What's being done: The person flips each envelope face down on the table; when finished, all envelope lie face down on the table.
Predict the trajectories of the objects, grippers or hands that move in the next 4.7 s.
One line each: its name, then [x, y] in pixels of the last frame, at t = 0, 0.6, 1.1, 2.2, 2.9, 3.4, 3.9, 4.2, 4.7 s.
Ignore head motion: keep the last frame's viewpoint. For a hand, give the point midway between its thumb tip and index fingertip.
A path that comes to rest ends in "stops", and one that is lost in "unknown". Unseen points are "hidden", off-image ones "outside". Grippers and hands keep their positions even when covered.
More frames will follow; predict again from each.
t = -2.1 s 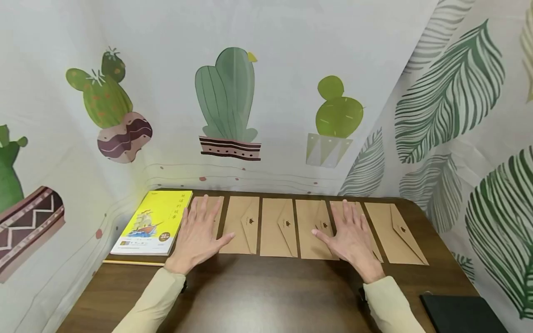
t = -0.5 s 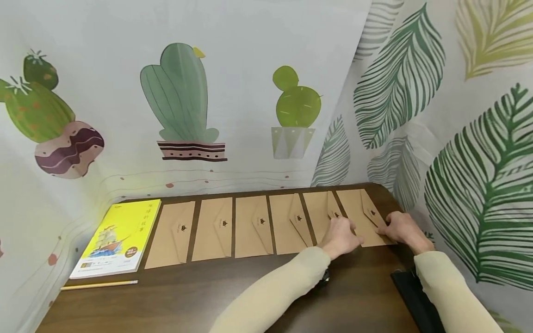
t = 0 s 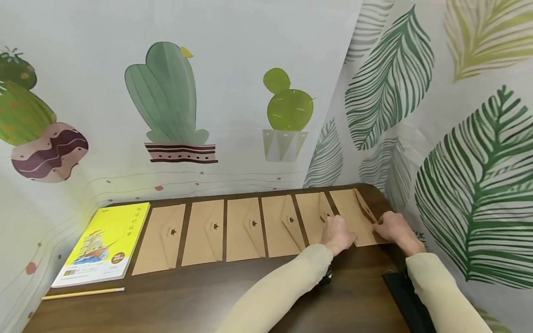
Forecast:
left hand: [354, 239] [360, 238] [363, 227] [372, 215] [363, 224] [355, 236] [356, 232] [349, 226] [323, 225]
right hand: [382, 231] [394, 230] [390, 224] [374, 216] [376, 225] [379, 232] [379, 231] [364, 223] [339, 238]

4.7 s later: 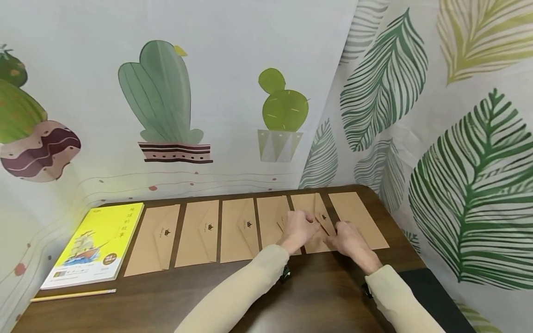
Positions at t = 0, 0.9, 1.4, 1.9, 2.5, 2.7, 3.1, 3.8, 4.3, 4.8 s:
brown paper envelope: [315, 221] [317, 220] [318, 219] [319, 218] [323, 218] [325, 217] [324, 217] [318, 218] stops
left hand: [318, 226] [307, 235] [312, 230] [313, 226] [317, 237] [321, 239] [328, 223] [325, 219] [316, 222] [309, 236]
right hand: [334, 239] [344, 234] [349, 233] [336, 229] [339, 223] [338, 222] [334, 221] [323, 229] [327, 228] [333, 228]

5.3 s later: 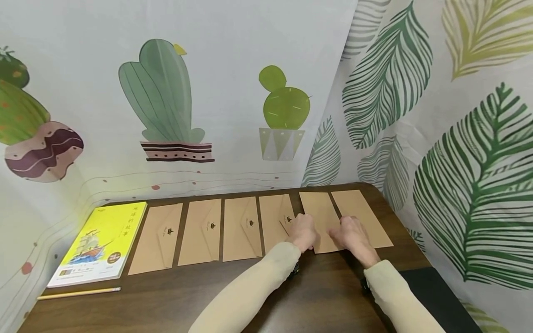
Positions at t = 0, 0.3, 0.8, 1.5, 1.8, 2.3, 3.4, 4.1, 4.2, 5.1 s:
brown paper envelope: [278, 222] [278, 222] [278, 222] [278, 225] [281, 224] [283, 221] [291, 218] [282, 217] stops
left hand: [313, 236] [317, 233] [292, 225] [265, 233] [267, 232] [274, 227] [281, 231] [287, 211] [287, 212] [273, 223]
right hand: [338, 229] [333, 226] [302, 234] [300, 238] [307, 235] [305, 233] [301, 219] [289, 219] [286, 221] [291, 225]

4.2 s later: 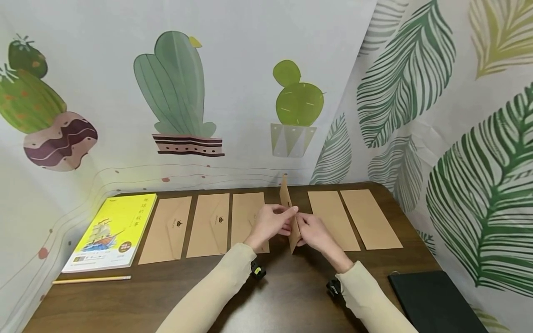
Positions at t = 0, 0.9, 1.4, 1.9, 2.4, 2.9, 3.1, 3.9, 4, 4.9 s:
left hand: [296, 210] [281, 219] [279, 234] [280, 232] [274, 223] [248, 224] [241, 227] [228, 236] [228, 236] [237, 224]
right hand: [294, 218] [299, 223] [303, 229] [306, 233] [289, 226] [266, 241] [262, 244] [268, 240] [269, 240] [264, 233]

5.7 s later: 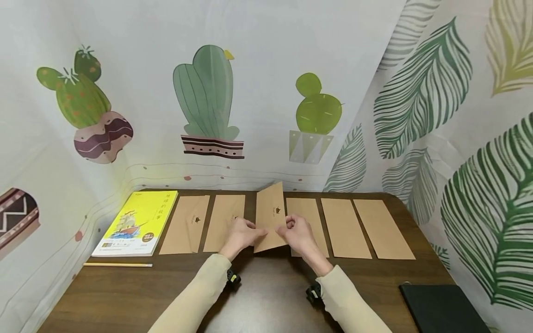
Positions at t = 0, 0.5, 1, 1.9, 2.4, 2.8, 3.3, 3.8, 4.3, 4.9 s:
left hand: [263, 232] [274, 220] [264, 219] [253, 237] [254, 236] [228, 219] [215, 225] [211, 227] [218, 222] [216, 223]
right hand: [280, 228] [277, 223] [266, 229] [278, 233] [276, 238] [245, 239] [234, 240] [241, 238] [243, 235] [239, 229]

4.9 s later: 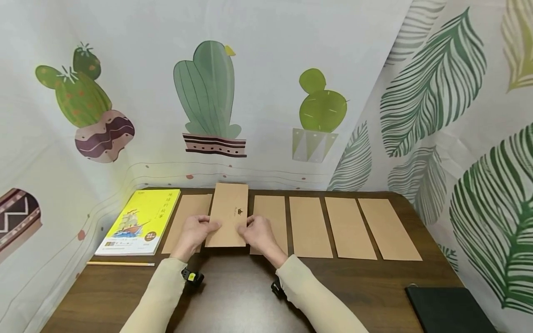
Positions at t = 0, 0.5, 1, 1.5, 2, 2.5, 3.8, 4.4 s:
left hand: [218, 223] [225, 229] [231, 217] [229, 213] [213, 216] [213, 228] [186, 220] [178, 221]
right hand: [241, 229] [243, 227] [236, 221] [227, 228] [227, 233] [235, 231] [204, 235] [193, 232]

